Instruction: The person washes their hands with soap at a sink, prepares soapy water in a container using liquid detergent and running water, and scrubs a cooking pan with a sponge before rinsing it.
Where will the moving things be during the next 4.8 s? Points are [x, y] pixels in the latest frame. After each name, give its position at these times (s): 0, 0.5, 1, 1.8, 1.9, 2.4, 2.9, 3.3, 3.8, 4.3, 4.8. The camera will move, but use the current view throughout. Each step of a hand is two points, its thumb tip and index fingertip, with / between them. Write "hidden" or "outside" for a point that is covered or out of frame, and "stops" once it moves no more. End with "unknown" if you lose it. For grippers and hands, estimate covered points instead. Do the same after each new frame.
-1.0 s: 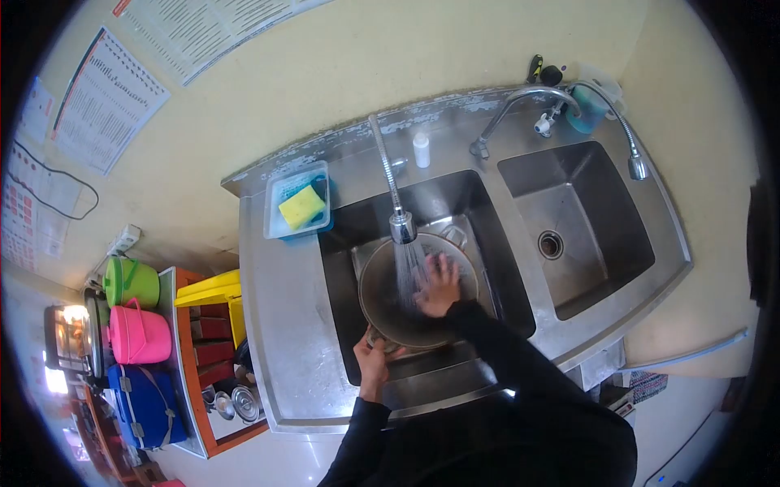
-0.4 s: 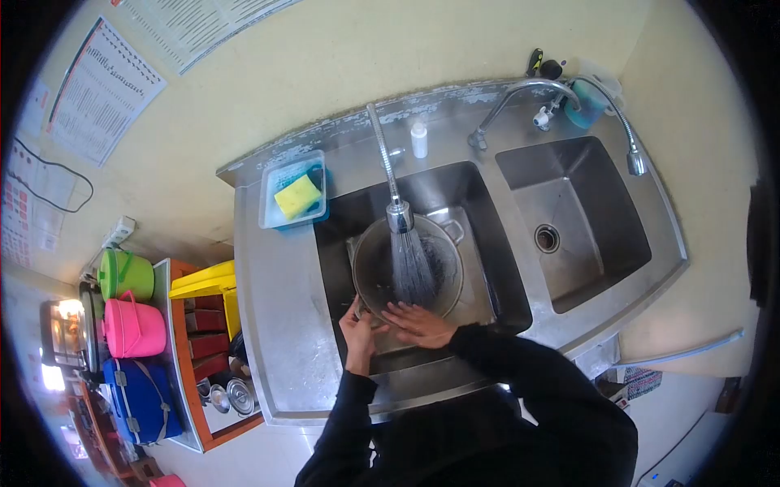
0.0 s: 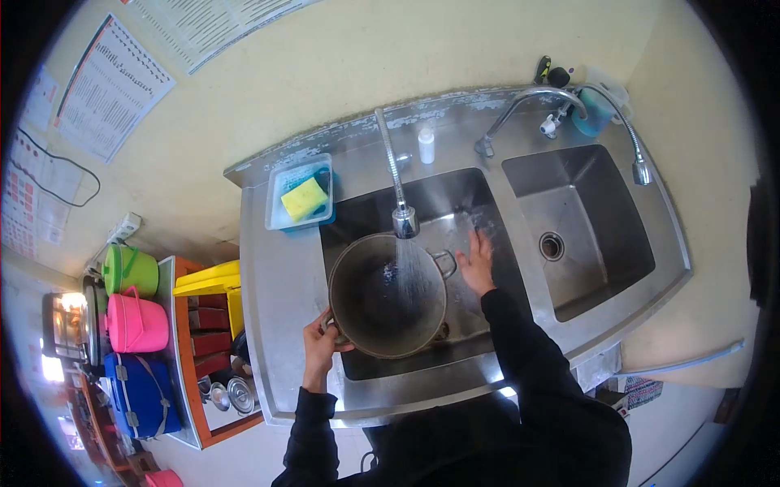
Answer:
dark two-handled wok: [388, 296] [417, 291] [430, 285] [436, 286] [437, 282] [436, 290] [440, 295] [435, 296] [448, 290] [423, 315] [418, 310]
left hand: [337, 327]/[339, 305] [378, 311]/[364, 293] [443, 310]/[436, 285] [438, 247]/[437, 245] [463, 260]/[457, 251] [412, 306]/[425, 286] [415, 183]/[419, 181] [407, 146]/[413, 149] [387, 280]/[407, 284] [376, 284]/[393, 278] [312, 298]/[327, 282]
right hand: [456, 253]/[463, 239] [480, 257]/[476, 274] [486, 282]/[481, 302] [478, 309]/[483, 291] [484, 297]/[485, 285] [501, 286]/[494, 291] [501, 291]/[494, 304] [498, 298]/[490, 313] [493, 312]/[498, 286] [495, 380]/[472, 374] [573, 409]/[609, 307]

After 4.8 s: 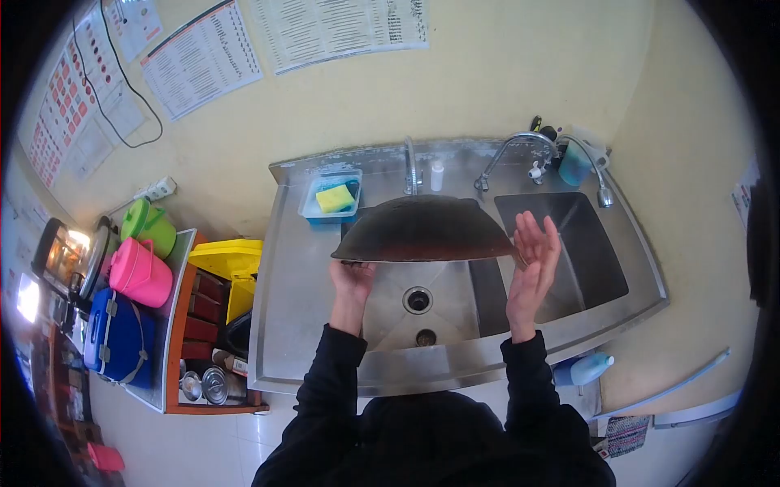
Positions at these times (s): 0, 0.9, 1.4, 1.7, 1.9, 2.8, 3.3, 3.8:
dark two-handled wok: [425, 231] [421, 214] [453, 222] [443, 282] [455, 272] [357, 361] [182, 482] outside
left hand: [341, 245]/[355, 235] [306, 254]/[316, 244] [320, 276]/[321, 253] [361, 316]/[362, 301] [360, 316]/[361, 299] [297, 419]/[281, 387] outside outside
right hand: [533, 266]/[548, 218] [568, 229]/[554, 195] [592, 231]/[565, 202] [544, 268]/[535, 245] [547, 273]/[540, 255] [396, 329]/[388, 310] [203, 440]/[203, 442] [181, 455]/[189, 458]

